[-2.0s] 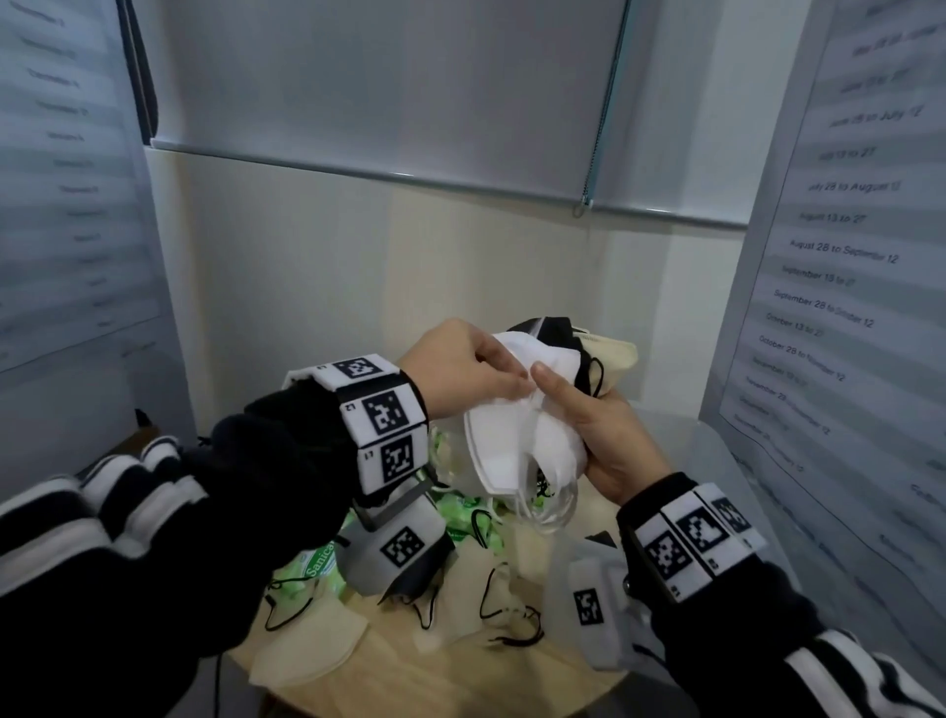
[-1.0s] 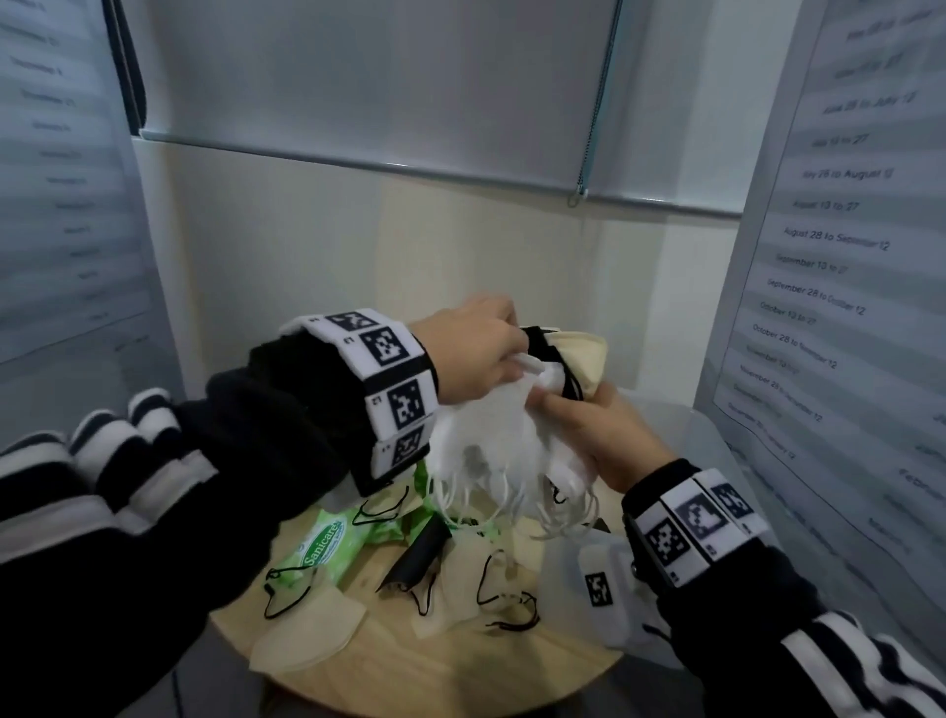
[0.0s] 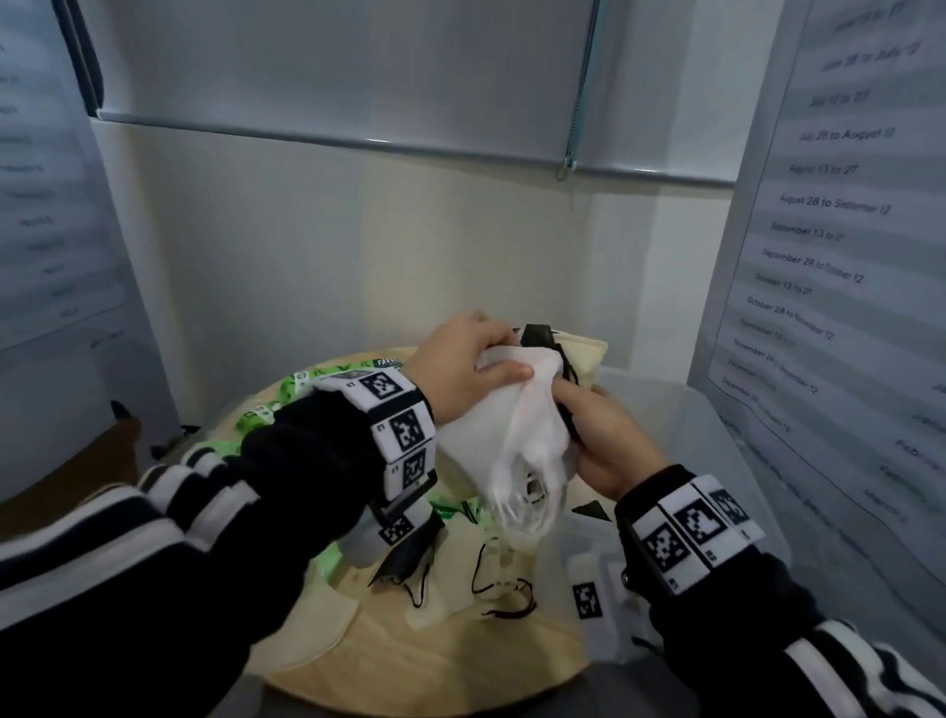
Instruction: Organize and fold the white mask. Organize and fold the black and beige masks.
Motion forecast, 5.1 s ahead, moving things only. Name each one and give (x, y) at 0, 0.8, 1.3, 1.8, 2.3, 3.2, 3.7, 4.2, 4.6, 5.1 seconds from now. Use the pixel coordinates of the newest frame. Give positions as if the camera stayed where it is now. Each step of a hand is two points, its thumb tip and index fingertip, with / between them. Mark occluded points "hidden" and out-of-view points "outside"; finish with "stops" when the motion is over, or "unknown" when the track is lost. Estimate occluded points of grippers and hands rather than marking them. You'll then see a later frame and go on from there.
stack of white masks: (507, 426) (503, 445) (466, 455) (400, 397) (457, 379) (444, 445) (461, 464) (482, 469) (466, 470) (382, 461)
bunch of black masks: (542, 340) (536, 365) (552, 401) (539, 389) (541, 388) (530, 379) (544, 406) (557, 384) (569, 377) (620, 380)
bunch of beige masks: (582, 355) (591, 388) (618, 398) (616, 385) (612, 386) (611, 372) (620, 382) (640, 365) (671, 362) (706, 374)
left hand: (532, 367)/(519, 355) (540, 407)/(519, 395) (489, 408)/(468, 410) (390, 352)/(408, 337) (511, 396)/(489, 370) (481, 360)/(460, 402) (500, 391)/(479, 439) (535, 373)/(509, 426) (479, 382)/(463, 418) (419, 394)/(404, 407)
right hand: (534, 379)/(517, 377) (536, 392)/(504, 395) (574, 395)/(560, 393) (556, 393)/(553, 381) (542, 389)/(539, 383) (583, 366)/(539, 363) (535, 406)/(522, 406) (540, 409)/(542, 401) (562, 394)/(561, 384) (604, 382)/(608, 383)

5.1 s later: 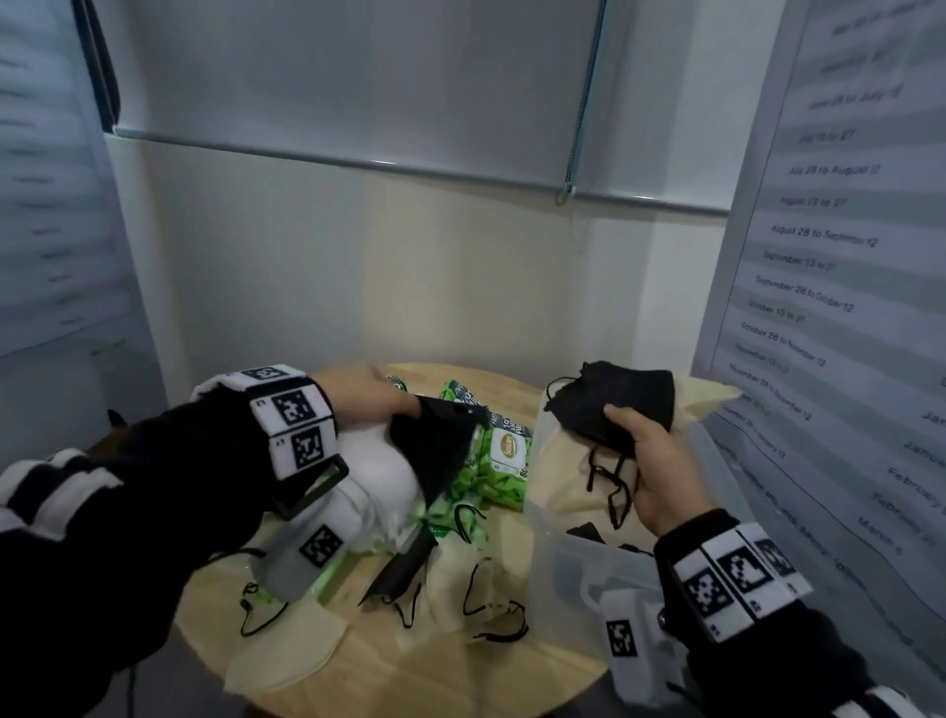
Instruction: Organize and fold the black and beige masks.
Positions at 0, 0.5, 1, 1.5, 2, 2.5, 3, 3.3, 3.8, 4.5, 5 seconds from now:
stack of white masks: (377, 477) (408, 489) (415, 500) (451, 512) (420, 508) (467, 501) (442, 501) (454, 485) (439, 421) (406, 367) (492, 443)
bunch of black masks: (613, 403) (576, 417) (572, 457) (533, 451) (602, 423) (557, 440) (557, 487) (584, 479) (557, 453) (576, 445) (538, 460)
bunch of beige masks: (698, 398) (639, 369) (572, 379) (522, 390) (612, 331) (564, 388) (537, 443) (575, 400) (601, 385) (639, 403) (585, 379)
left hand: (416, 411)/(401, 423) (434, 437)/(413, 444) (431, 422)/(436, 447) (470, 421)/(451, 447) (475, 442)/(432, 453) (482, 410)/(466, 428) (491, 446)/(459, 454) (494, 430)/(480, 441) (450, 405)/(452, 398) (444, 361)/(419, 371) (551, 352)/(538, 412)
right hand: (598, 404)/(602, 405) (575, 411)/(581, 390) (562, 428)/(556, 429) (494, 440)/(502, 418) (558, 385)/(578, 382) (538, 430)/(551, 417) (516, 507)/(508, 398) (542, 467)/(541, 449) (557, 439)/(570, 425) (584, 430)/(604, 428) (518, 418)/(525, 405)

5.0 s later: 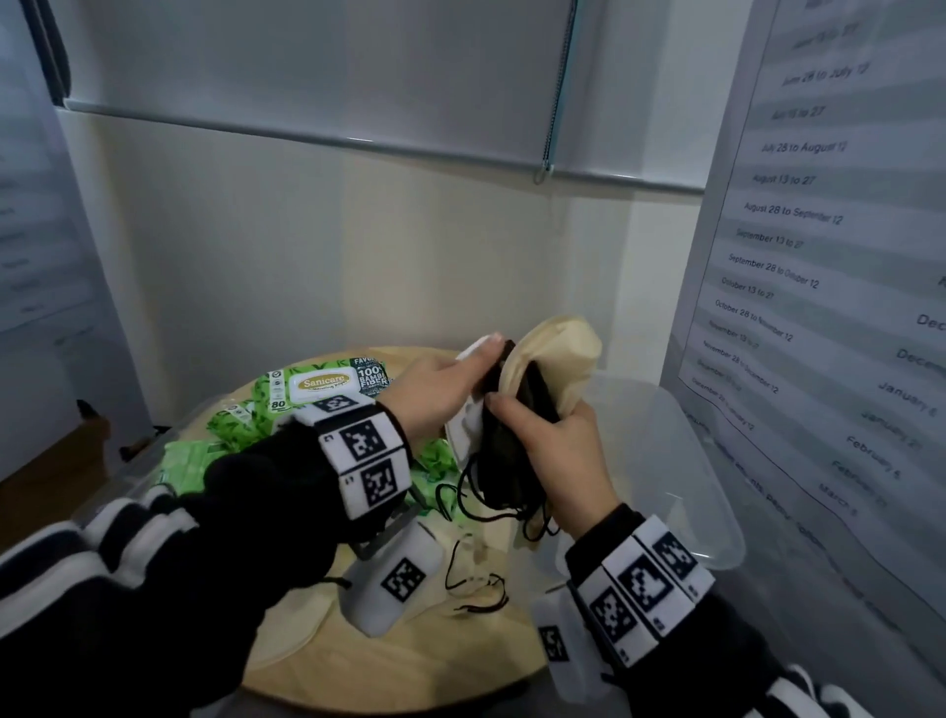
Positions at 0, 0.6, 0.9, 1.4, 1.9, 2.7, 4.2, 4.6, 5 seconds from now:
stack of white masks: (466, 422) (433, 465) (423, 305) (506, 352) (504, 356) (429, 470) hidden (430, 478) (440, 488)
bunch of black masks: (511, 437) (535, 428) (524, 420) (534, 398) (520, 386) (544, 432) (538, 465) (553, 448) (507, 481)
bunch of beige masks: (556, 357) (591, 370) (586, 386) (568, 362) (554, 397) (621, 382) (557, 374) (584, 370) (528, 407)
left hand: (521, 330)/(512, 391) (430, 388)/(448, 363) (401, 345)/(438, 355) (519, 402)/(498, 388) (521, 396)/(515, 396) (437, 372)/(433, 373) (453, 388)/(456, 391) (455, 404)/(446, 399) (446, 355)/(456, 397)
right hand: (491, 397)/(498, 384) (563, 395)/(549, 400) (535, 428)/(536, 410) (518, 394)/(502, 397) (559, 374)/(510, 375) (564, 404)/(555, 401) (514, 410)/(509, 395) (539, 400)/(541, 390) (519, 422)/(522, 425)

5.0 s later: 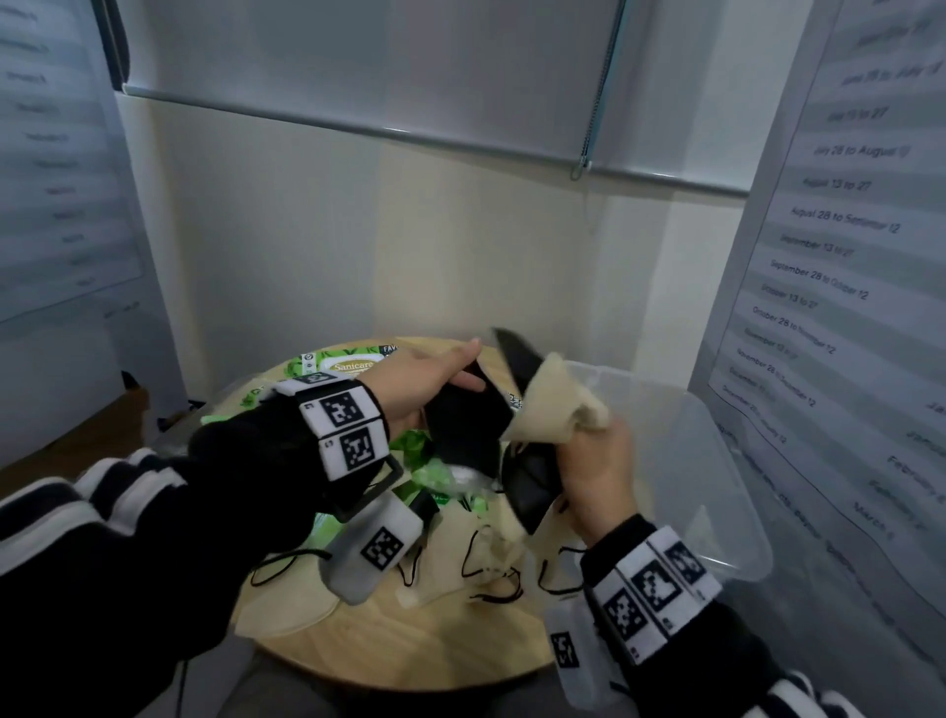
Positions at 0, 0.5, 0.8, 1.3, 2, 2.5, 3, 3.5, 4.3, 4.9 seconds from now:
stack of white masks: (466, 477) (455, 457) (449, 444) (464, 456) (465, 343) (497, 323) (427, 326) (473, 349) (508, 342) (458, 339)
bunch of black masks: (532, 474) (547, 478) (583, 463) (568, 461) (554, 480) (550, 495) (587, 440) (563, 464) (704, 407) (655, 404)
bunch of beige masks: (557, 403) (580, 387) (623, 385) (598, 377) (566, 394) (530, 400) (465, 387) (490, 419) (488, 427) (479, 399)
left hand: (479, 346)/(485, 388) (475, 380)/(473, 388) (474, 356)/(458, 368) (476, 346)/(458, 363) (460, 374)/(487, 379) (520, 382)/(511, 378) (460, 372)/(451, 369) (494, 399)/(479, 405) (515, 397)/(535, 406) (491, 390)/(475, 390)
right hand: (547, 417)/(551, 419) (540, 413)/(535, 407) (576, 413)/(559, 414) (550, 408)/(528, 406) (527, 434)/(508, 432) (501, 445)/(483, 439) (579, 364)/(572, 383) (524, 402)/(532, 400) (698, 352)/(628, 349) (671, 355)/(652, 362)

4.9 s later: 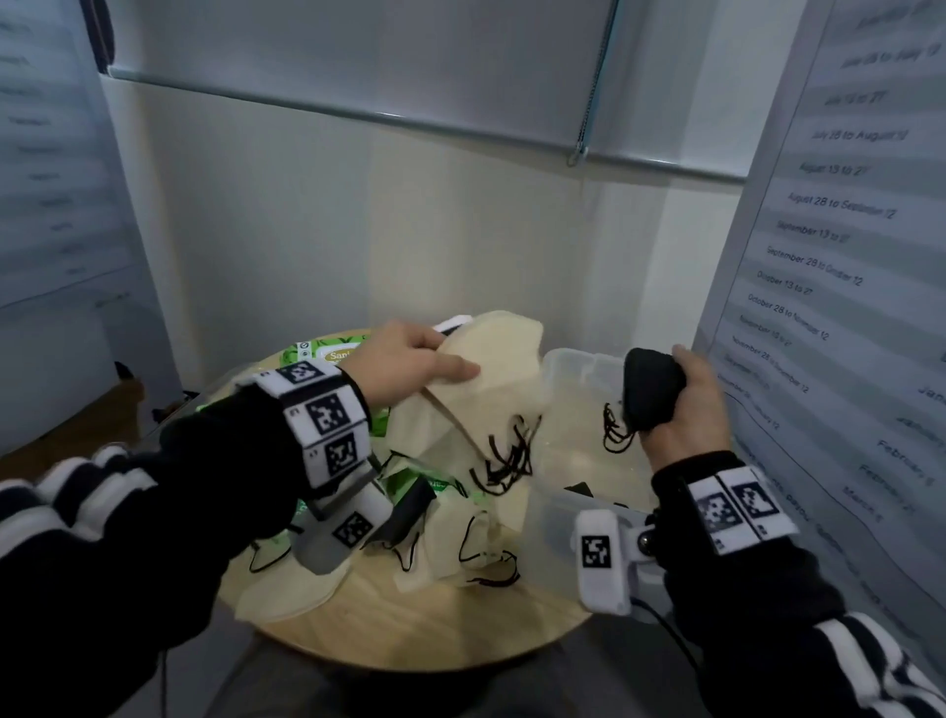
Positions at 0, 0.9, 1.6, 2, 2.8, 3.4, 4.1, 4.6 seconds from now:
stack of white masks: (454, 324) (480, 337) (484, 310) (508, 324) (475, 320) (496, 320) (487, 321) (483, 319)
bunch of black masks: (650, 389) (551, 439) (572, 390) (537, 385) (517, 418) (513, 412) (516, 415) (600, 416)
bunch of beige masks: (476, 385) (465, 419) (474, 404) (472, 430) (436, 414) (454, 418) (447, 414) (485, 403)
left hand: (487, 375)/(471, 376) (520, 374)/(501, 386) (498, 354)/(515, 360) (531, 365)/(541, 374) (491, 364)/(479, 368) (522, 374)/(509, 373) (512, 353)/(489, 366) (481, 370)/(459, 358)
right hand: (667, 341)/(648, 348) (507, 358)/(506, 372) (578, 306)/(566, 348) (593, 300)/(549, 328) (513, 365)/(526, 351) (524, 329)/(532, 328) (536, 351)/(537, 352) (592, 341)/(583, 359)

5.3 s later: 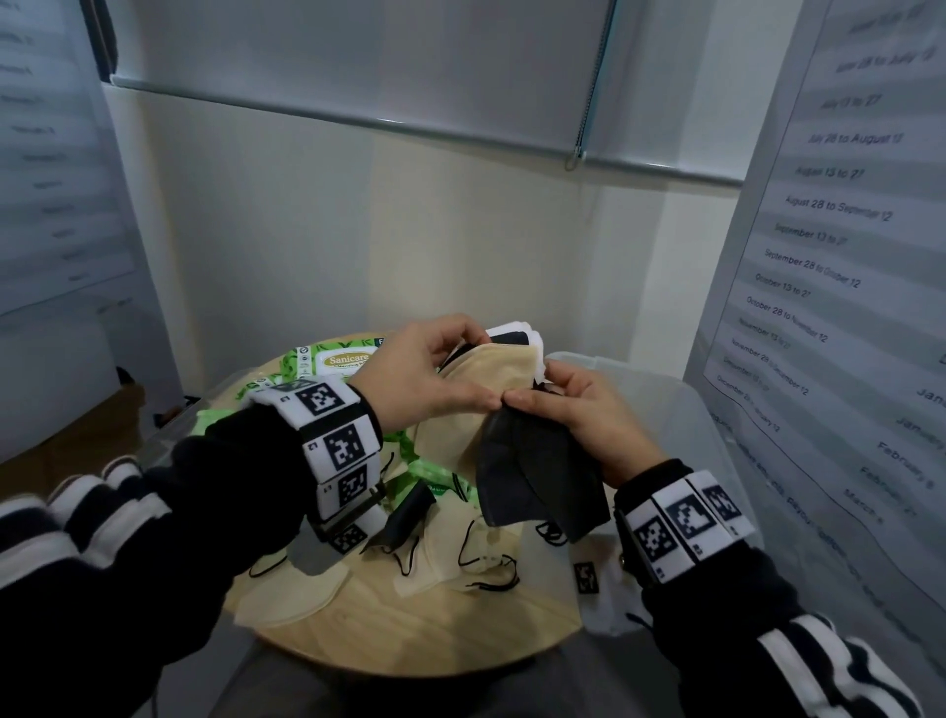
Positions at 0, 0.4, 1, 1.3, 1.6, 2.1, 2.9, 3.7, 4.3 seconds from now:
stack of white masks: (517, 335) (493, 334) (531, 362) (590, 335) (591, 323) (598, 329) (541, 488) (563, 461) (501, 516)
bunch of black masks: (538, 466) (545, 439) (551, 472) (545, 403) (533, 389) (516, 396) (504, 422) (507, 446) (481, 453)
bunch of beige masks: (470, 403) (453, 418) (460, 419) (434, 345) (438, 422) (417, 436) (421, 437) (485, 371) (415, 348)
left hand: (511, 405)/(495, 359) (496, 401)/(470, 387) (497, 400)/(475, 385) (437, 308)/(431, 250) (508, 397)/(484, 400) (500, 403)/(477, 402) (492, 382)/(481, 385) (497, 393)/(492, 391) (450, 326)/(455, 315)
right hand: (507, 398)/(501, 377) (541, 366)/(534, 352) (514, 386)/(514, 396) (563, 346)/(560, 354) (564, 336)/(561, 335) (575, 335)/(569, 339) (536, 373)/(507, 375) (550, 397)/(511, 405) (503, 436)/(493, 418)

